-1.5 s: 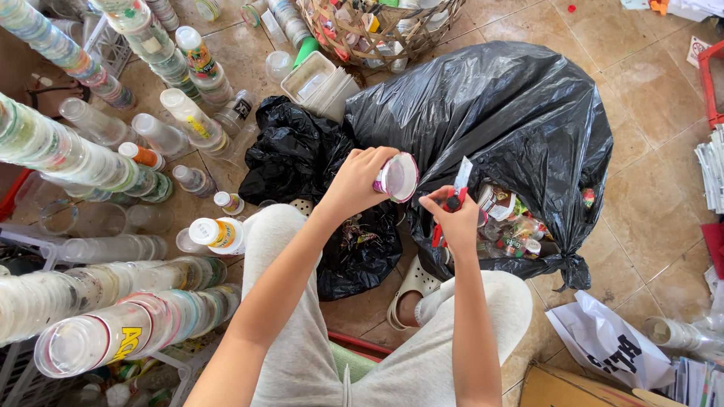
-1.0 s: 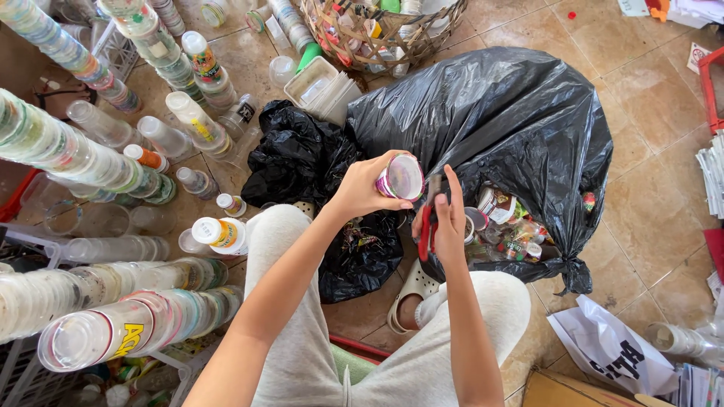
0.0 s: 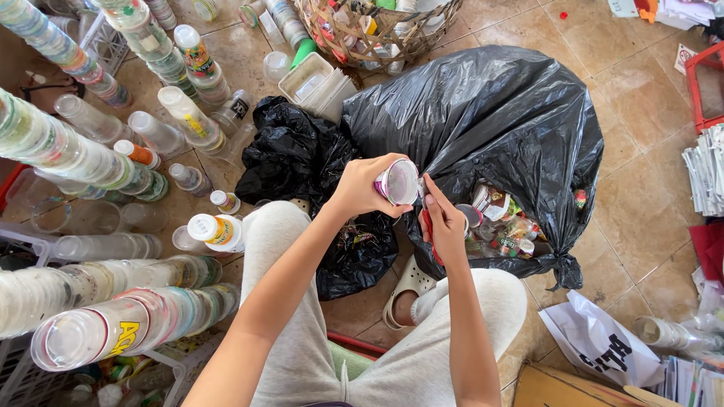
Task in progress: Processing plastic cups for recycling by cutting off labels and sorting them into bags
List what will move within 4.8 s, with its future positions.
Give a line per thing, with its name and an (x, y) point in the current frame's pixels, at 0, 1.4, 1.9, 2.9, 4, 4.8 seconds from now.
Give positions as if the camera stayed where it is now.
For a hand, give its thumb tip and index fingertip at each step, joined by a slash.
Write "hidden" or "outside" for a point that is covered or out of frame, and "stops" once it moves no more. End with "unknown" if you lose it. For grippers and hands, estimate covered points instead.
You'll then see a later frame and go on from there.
red utility knife: (427, 217) (428, 217) (442, 221) (445, 213) (431, 202) (421, 199)
left hand: (409, 211)/(407, 163) (410, 211)/(407, 164) (409, 216)/(408, 168) (410, 204)/(406, 156) (383, 213)/(397, 172) (384, 214)/(397, 173)
right hand: (431, 200)/(425, 178) (432, 202)/(429, 177) (449, 194)/(434, 185) (418, 199)/(442, 187) (406, 190)/(420, 184) (408, 194)/(413, 191)

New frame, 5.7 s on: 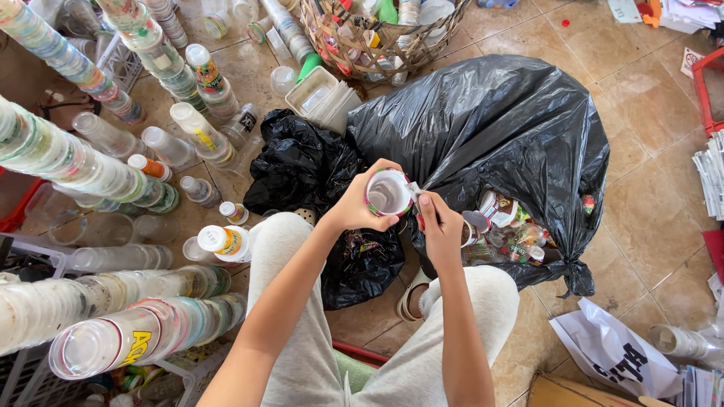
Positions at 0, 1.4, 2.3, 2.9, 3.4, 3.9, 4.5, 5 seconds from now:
purple-labelled plastic cup: (387, 193) (395, 194) (403, 184) (398, 187) (397, 184) (406, 190) (381, 183) (399, 186)
red utility knife: (421, 210) (420, 224) (416, 231) (423, 217) (416, 222) (426, 224) (408, 251) (428, 215)
left hand: (400, 224)/(402, 171) (395, 204)/(403, 175) (405, 172)/(414, 162) (413, 194)/(405, 163) (405, 185)/(403, 158) (404, 205)/(412, 172) (397, 177)/(409, 173) (412, 206)/(405, 171)
right hand: (425, 196)/(412, 201) (416, 216)/(416, 228) (416, 208)/(410, 230) (419, 205)/(422, 213) (412, 211)/(411, 228) (418, 211)/(420, 220) (404, 215)/(396, 233) (425, 207)/(419, 212)

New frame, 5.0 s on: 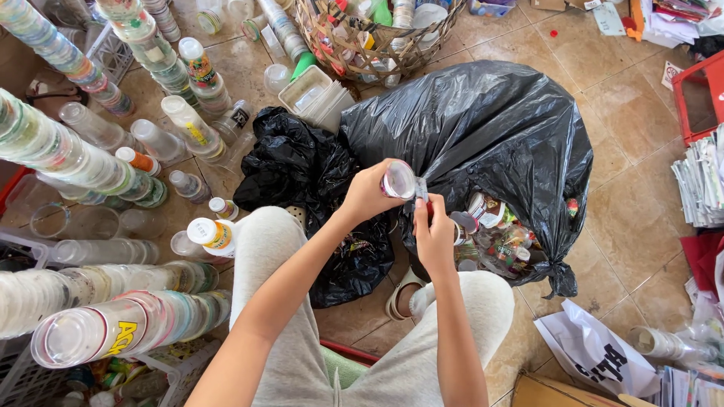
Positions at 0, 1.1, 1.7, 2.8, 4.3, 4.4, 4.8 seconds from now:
purple-labelled plastic cup: (396, 181) (401, 198) (401, 206) (395, 200) (388, 185) (379, 173) (368, 159)
red utility knife: (424, 209) (438, 218) (443, 212) (441, 202) (427, 201) (433, 197) (422, 207)
left hand: (408, 201)/(403, 166) (409, 211)/(413, 181) (408, 224)/(412, 190) (393, 223)/(406, 188) (391, 188)/(400, 167) (386, 178)/(392, 151) (362, 147)/(378, 142)
right hand: (421, 201)/(416, 206) (425, 194)/(435, 198) (425, 193)/(439, 201) (418, 188)/(434, 196) (418, 186)/(423, 192) (419, 187)/(427, 190) (412, 175)/(424, 194)

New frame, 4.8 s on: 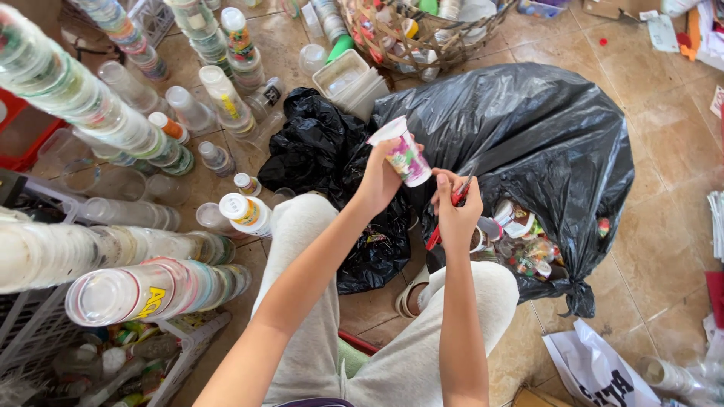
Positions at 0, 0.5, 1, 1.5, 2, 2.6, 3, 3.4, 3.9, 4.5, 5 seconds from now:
purple-labelled plastic cup: (402, 153) (361, 147) (228, 220) (246, 219) (226, 201) stops
red utility knife: (450, 208) (408, 196) (249, 210) (272, 204) (267, 204) (425, 207) (406, 246) (368, 276) (371, 283) (410, 268) (413, 278)
left hand: (396, 139)/(412, 135) (315, 153)/(374, 123) (342, 160)/(374, 144) (337, 148)/(369, 136) (362, 157)/(373, 158) (411, 184)/(421, 186) (419, 200)/(419, 198) (436, 257)/(438, 254) (426, 252)/(423, 252) (457, 249)/(476, 251) (461, 250)/(461, 250)
right hand: (443, 174)/(453, 195) (376, 173)/(412, 183) (248, 223)/(230, 195) (261, 220)/(247, 196) (252, 232)/(252, 192) (454, 170)/(445, 180) (420, 230)/(415, 231) (378, 248)/(378, 248) (382, 255)/(386, 251) (424, 262)/(429, 254) (423, 264)/(426, 254)

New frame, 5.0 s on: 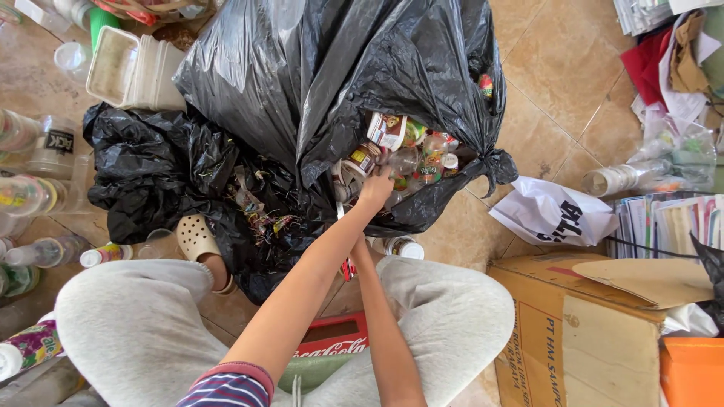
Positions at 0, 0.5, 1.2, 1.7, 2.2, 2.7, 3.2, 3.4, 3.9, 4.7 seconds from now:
red utility knife: (345, 251) (356, 248) (283, 214) (243, 220) (255, 214) (241, 203) (87, 149) (38, 175) (18, 234) (33, 282)
clear plastic cup: (400, 163) (395, 177) (218, 206) (193, 200) (199, 188) (205, 185) (91, 160) (93, 175) (67, 240) (72, 280)
left hand: (385, 186)/(386, 186) (393, 175)/(388, 154) (150, 199)/(171, 179) (128, 201)/(128, 166) (180, 224)/(131, 190) (170, 245)/(93, 189) outside outside outside outside
right hand: (346, 234)/(347, 218) (341, 213)/(348, 209) (258, 208)/(264, 186) (214, 230)/(226, 208) (223, 224)/(240, 189) (223, 212)/(224, 182) (76, 175)/(46, 123) (35, 210)/(10, 165) (28, 261)/outside (57, 289)/(15, 287)

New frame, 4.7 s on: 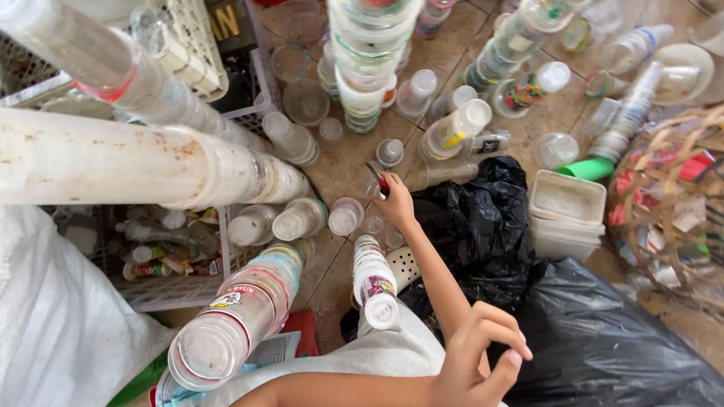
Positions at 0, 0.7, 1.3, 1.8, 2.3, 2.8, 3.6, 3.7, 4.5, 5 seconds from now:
red utility knife: (382, 184) (529, 386) outside outside outside outside outside outside outside outside
clear plastic cup: (371, 188) (399, 210) (399, 210) hidden hidden hidden hidden hidden hidden hidden
left hand: (518, 354)/(521, 353) outside outside outside outside outside outside outside outside outside
right hand: (376, 201)/(379, 173) (549, 374)/(547, 364) outside outside outside outside outside outside outside outside

